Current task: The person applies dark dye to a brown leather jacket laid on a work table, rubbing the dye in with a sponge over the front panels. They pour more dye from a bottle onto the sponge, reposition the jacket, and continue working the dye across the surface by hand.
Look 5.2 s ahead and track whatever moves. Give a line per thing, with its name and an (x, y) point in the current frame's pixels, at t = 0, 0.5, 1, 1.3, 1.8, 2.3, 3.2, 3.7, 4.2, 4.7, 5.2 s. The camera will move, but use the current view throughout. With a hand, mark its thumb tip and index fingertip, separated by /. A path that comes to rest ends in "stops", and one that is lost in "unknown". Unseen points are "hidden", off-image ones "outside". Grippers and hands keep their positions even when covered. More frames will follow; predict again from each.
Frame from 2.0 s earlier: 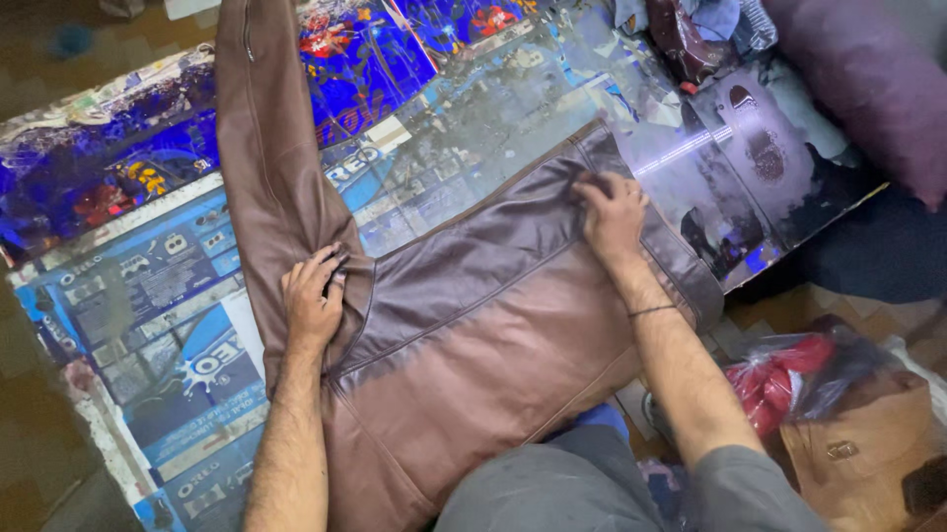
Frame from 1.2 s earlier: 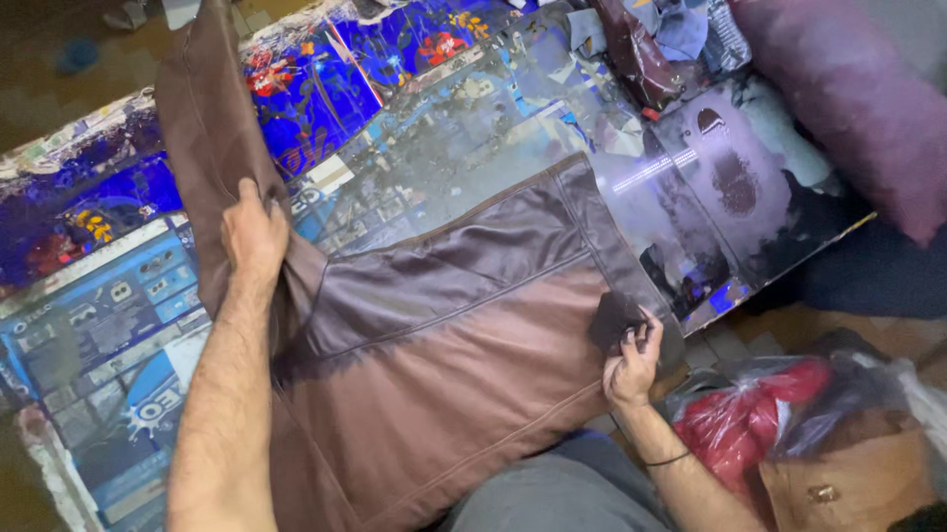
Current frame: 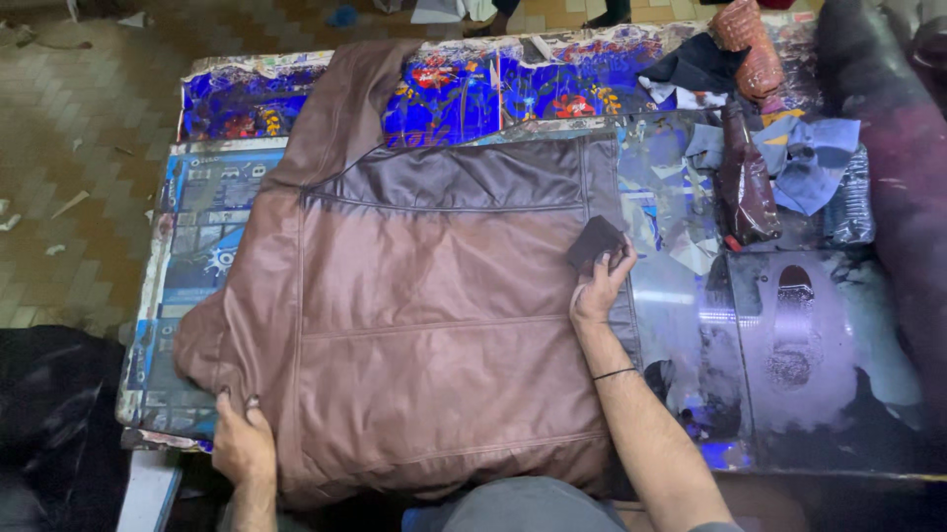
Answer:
brown leather jacket: (414, 281) (394, 279) stops
dark dye sponge: (595, 244) (544, 176) (528, 164) (531, 175) (517, 179) (533, 178) (817, 352) (823, 341) (780, 334) (585, 221) (586, 236)
left hand: (257, 396)/(224, 392) (310, 374)/(288, 350) (306, 368)/(282, 344) stops
right hand: (604, 251)/(625, 231) (548, 196)/(538, 175) (540, 185)/(519, 172) (547, 184)/(525, 177) (530, 186)/(512, 174) (539, 189)/(520, 179) (805, 351)/(815, 336) (801, 342)/(811, 325) (776, 332)/(797, 314) (589, 236)/(570, 219) (599, 249)/(581, 242)

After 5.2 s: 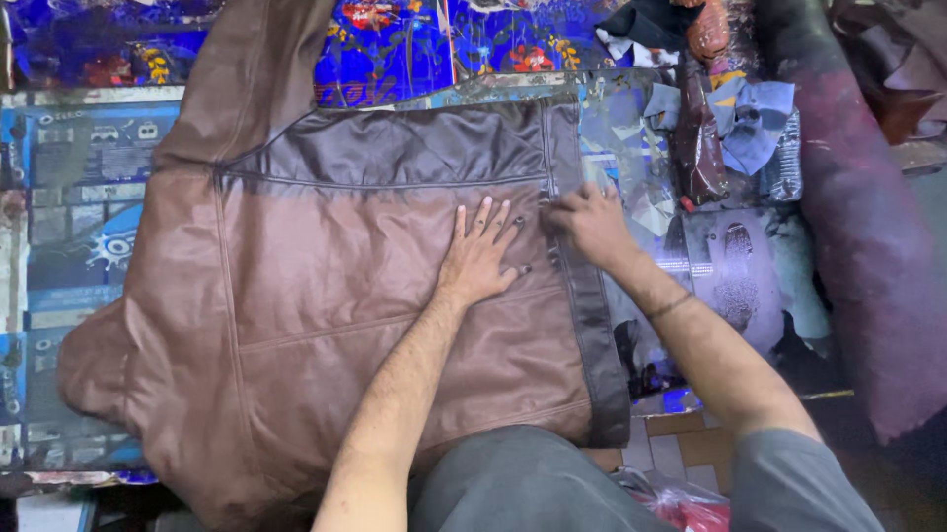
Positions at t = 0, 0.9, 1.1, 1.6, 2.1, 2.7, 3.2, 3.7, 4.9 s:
dark dye sponge: (555, 216) (567, 251) (569, 260) (594, 287) (572, 264) (537, 208) (548, 232) (574, 284) (597, 215)
left hand: (520, 273)/(516, 223) (524, 270)/(522, 222) (527, 272)/(524, 223) (479, 294)/(492, 246) (461, 305)/(477, 254) (451, 296)/(457, 245) stops
right hand: (569, 230)/(550, 222) (581, 265)/(561, 261) (579, 266)/(562, 258) (586, 302)/(581, 285) (572, 276)/(559, 262) (549, 222)/(540, 208) (564, 252)/(549, 236) (573, 302)/(560, 285) (591, 226)/(593, 206)

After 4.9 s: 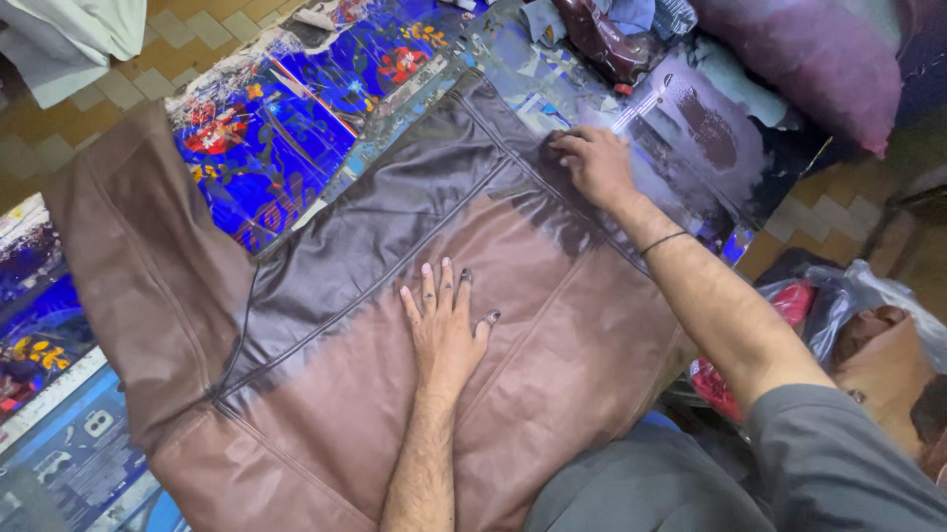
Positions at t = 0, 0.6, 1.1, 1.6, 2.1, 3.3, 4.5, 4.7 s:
dark dye sponge: (556, 149) (587, 215) (520, 175) (595, 231) (569, 276) (567, 286) (515, 360) (576, 270)
left hand: (493, 319)/(465, 274) (492, 319)/(466, 274) (492, 320)/(468, 277) (494, 319)/(468, 276) (496, 324)/(473, 278) (499, 317)/(475, 272) (476, 410)/(446, 353) (478, 408)/(447, 353)
right hand: (558, 162)/(548, 144) (608, 222)/(599, 205) (540, 185)/(516, 184) (607, 239)/(590, 239) (581, 279)/(570, 265) (572, 298)/(564, 283) (527, 364)/(516, 350) (574, 282)/(566, 272)

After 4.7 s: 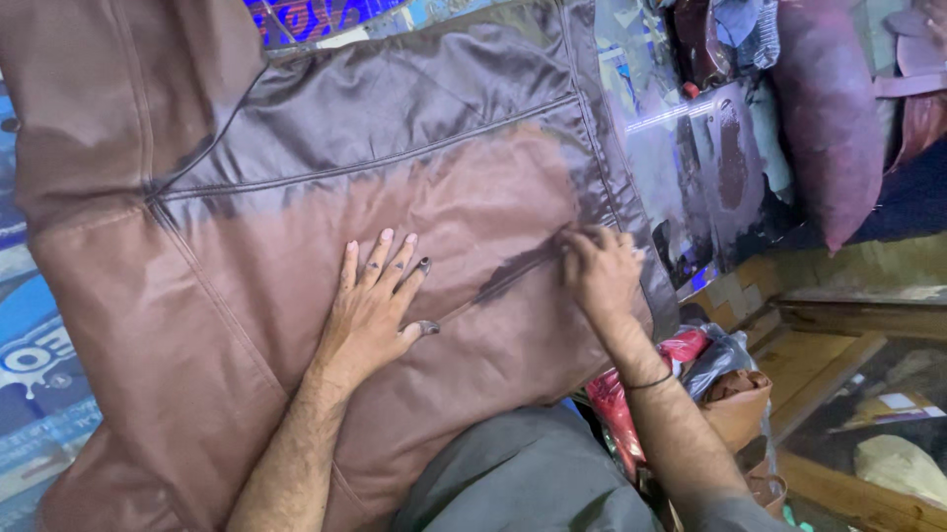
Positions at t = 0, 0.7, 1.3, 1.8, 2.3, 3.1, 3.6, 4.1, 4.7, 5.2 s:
dark dye sponge: (573, 241) (589, 231) (534, 265) (417, 326) (438, 272) (319, 324) (431, 260) (308, 346) (281, 342) (262, 331)
left hand: (431, 330)/(423, 265) (356, 298)/(352, 252) (357, 293)/(352, 250) (349, 284)/(347, 246) (347, 303)/(334, 272) (310, 387)/(226, 366) (310, 386)/(224, 365) (280, 386)/(202, 362) stops
right hand: (565, 250)/(562, 239) (578, 240)/(574, 228) (535, 265)/(536, 250) (427, 344)/(412, 324) (462, 290)/(430, 283) (367, 320)/(355, 332) (446, 265)/(441, 269) (347, 343)/(321, 357) (300, 339)/(263, 349) (280, 337)/(253, 341)

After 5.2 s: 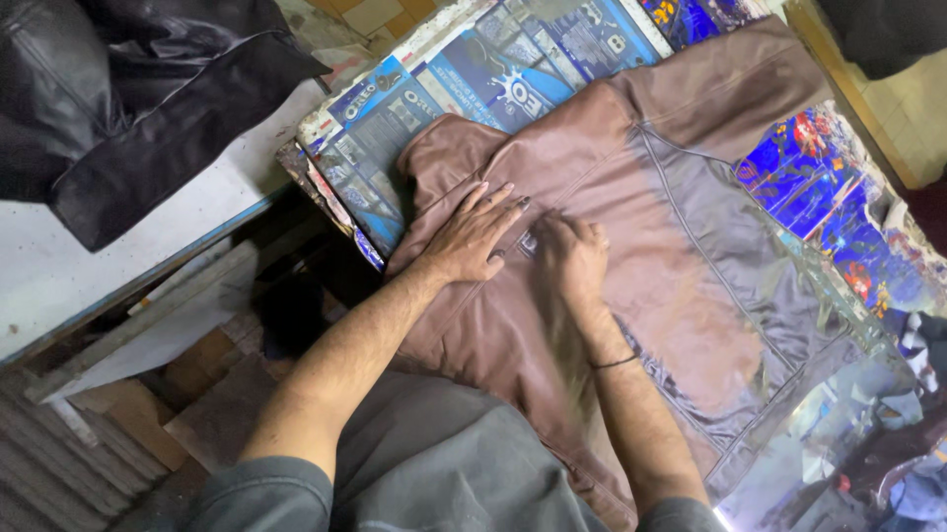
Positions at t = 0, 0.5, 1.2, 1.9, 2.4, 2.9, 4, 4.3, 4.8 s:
dark dye sponge: (549, 231) (547, 255) (593, 299) (587, 247) (563, 221) (563, 220) (632, 153) (608, 176) (539, 242)
left hand: (499, 257)/(522, 201) (498, 253)/(519, 202) (495, 252)/(516, 205) (508, 264)/(521, 206) (503, 261)/(519, 212) (513, 231)/(539, 194) (562, 170)/(596, 134) (562, 165)/(600, 128) (560, 162)/(594, 127)
right hand: (546, 243)/(541, 227) (556, 273)/(541, 270) (594, 306)/(584, 303) (572, 258)/(578, 237) (558, 219)/(555, 209) (569, 226)/(565, 206) (615, 166)/(621, 151) (595, 192)/(594, 173) (546, 259)/(537, 233)

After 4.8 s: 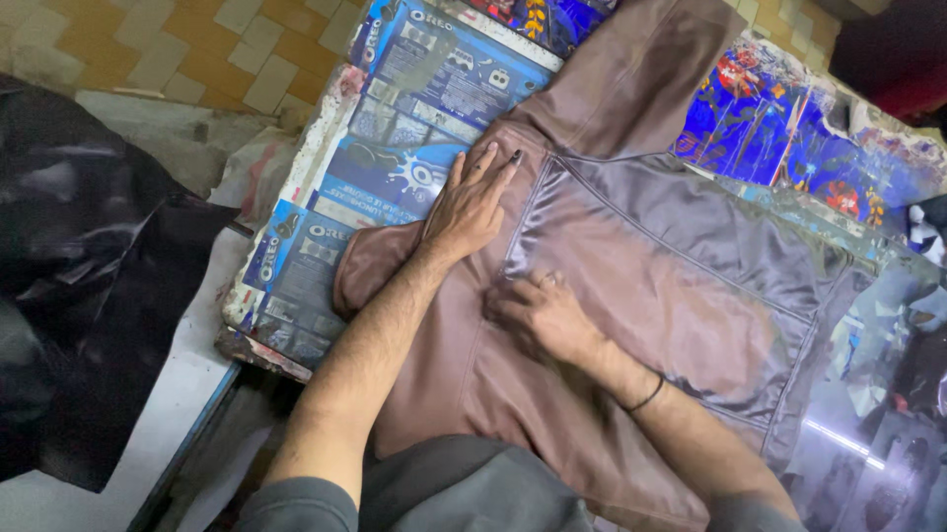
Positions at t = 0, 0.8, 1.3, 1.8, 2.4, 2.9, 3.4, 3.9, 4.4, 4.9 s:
dark dye sponge: (503, 300) (539, 286) (641, 369) (904, 495) (918, 460) (861, 482) (751, 382) (758, 336) (749, 384) (743, 408)
left hand: (493, 204)/(511, 159) (448, 301)/(447, 256) (424, 304)/(427, 259) (536, 437)/(545, 405) (557, 494)/(578, 455) (566, 464)/(579, 441) (498, 225)/(509, 195) (506, 240)/(510, 196) (506, 247)/(509, 201) (503, 247)/(502, 203)
right hand: (517, 314)/(498, 293) (528, 317)/(516, 296) (638, 392)/(640, 369) (895, 487)/(917, 481) (917, 471)/(925, 456) (851, 483)/(864, 476) (731, 388)/(730, 370) (754, 346)/(749, 331) (744, 394)/(747, 376) (717, 399)/(729, 386)

